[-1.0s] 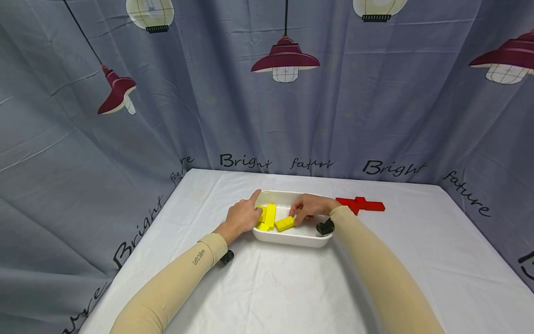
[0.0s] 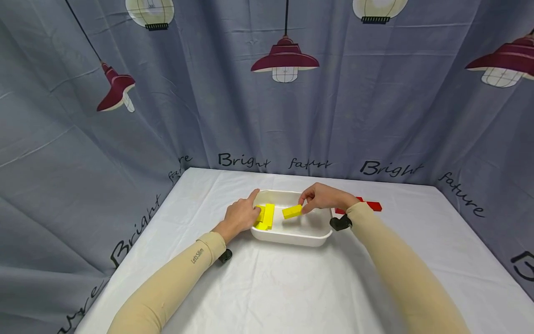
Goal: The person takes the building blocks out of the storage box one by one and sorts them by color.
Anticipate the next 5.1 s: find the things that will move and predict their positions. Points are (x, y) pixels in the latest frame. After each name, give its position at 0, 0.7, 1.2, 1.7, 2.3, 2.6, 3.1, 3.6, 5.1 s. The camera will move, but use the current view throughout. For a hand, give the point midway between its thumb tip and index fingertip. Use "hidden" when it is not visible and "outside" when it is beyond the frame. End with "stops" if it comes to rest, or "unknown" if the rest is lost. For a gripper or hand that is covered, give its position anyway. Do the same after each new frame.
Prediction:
short yellow rectangular block: (292, 212) (314, 207) (329, 208) (343, 212) (349, 225) (348, 226) (347, 228) stops
right hand: (307, 210) (329, 207) (345, 209) (359, 214) (364, 226) (362, 228) (361, 229) (359, 225) (310, 210)

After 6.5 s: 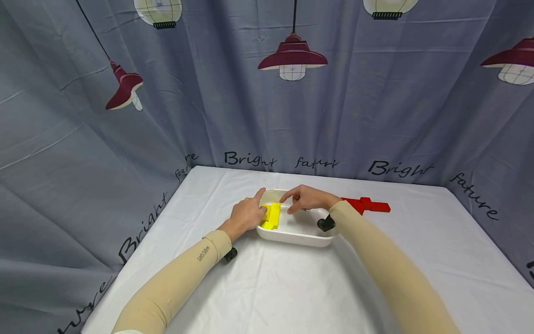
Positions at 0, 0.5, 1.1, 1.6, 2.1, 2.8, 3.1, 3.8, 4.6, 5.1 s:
long yellow rectangular block: (275, 214) (275, 214) (276, 216) (279, 217) (280, 217) (282, 220) (283, 220) (285, 214) (299, 206) (313, 204)
right hand: (290, 208) (288, 209) (290, 211) (296, 212) (293, 213) (297, 214) (298, 215) (302, 210) (318, 202) (333, 201)

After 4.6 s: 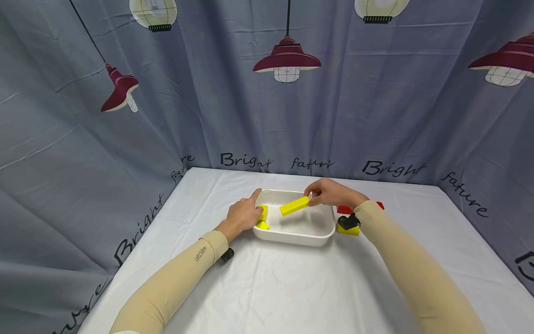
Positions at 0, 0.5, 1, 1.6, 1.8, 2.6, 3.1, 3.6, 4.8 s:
long yellow rectangular block: (295, 206) (307, 204) (326, 204) (345, 206) (352, 209) (374, 223) (375, 228) stops
right hand: (313, 202) (328, 201) (347, 203) (367, 208) (376, 211) (394, 224) (395, 230) (394, 234) (371, 216)

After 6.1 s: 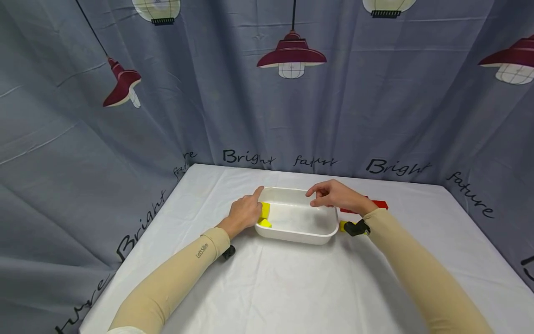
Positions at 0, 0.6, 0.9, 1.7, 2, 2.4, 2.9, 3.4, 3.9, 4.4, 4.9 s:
right hand: (316, 201) (297, 202) (291, 202) (280, 207) (278, 208) stops

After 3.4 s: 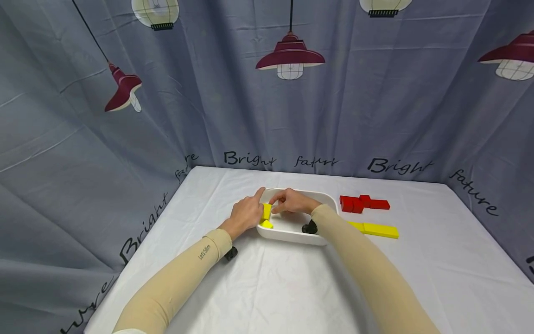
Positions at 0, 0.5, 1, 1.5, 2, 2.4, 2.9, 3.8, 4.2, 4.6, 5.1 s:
yellow cube block: (267, 209) (267, 209) (267, 209) (269, 209) (272, 211) (278, 209) (285, 207) (311, 210) (323, 213) (337, 216) (353, 219)
right hand: (277, 209) (276, 209) (276, 210) (277, 211) (281, 211) (287, 208) (294, 206) (322, 209) (334, 212) (349, 216) (363, 220)

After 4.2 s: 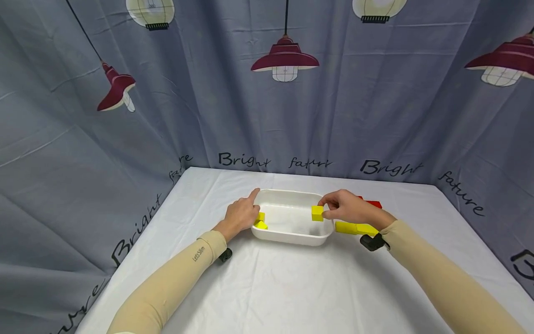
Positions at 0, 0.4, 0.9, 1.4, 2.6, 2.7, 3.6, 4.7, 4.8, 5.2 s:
yellow cube block: (317, 213) (331, 216) (346, 220) (345, 233) stops
right hand: (328, 212) (342, 216) (356, 220) (356, 232) (354, 231) (354, 230) (329, 216) (294, 207) (292, 207) (285, 209)

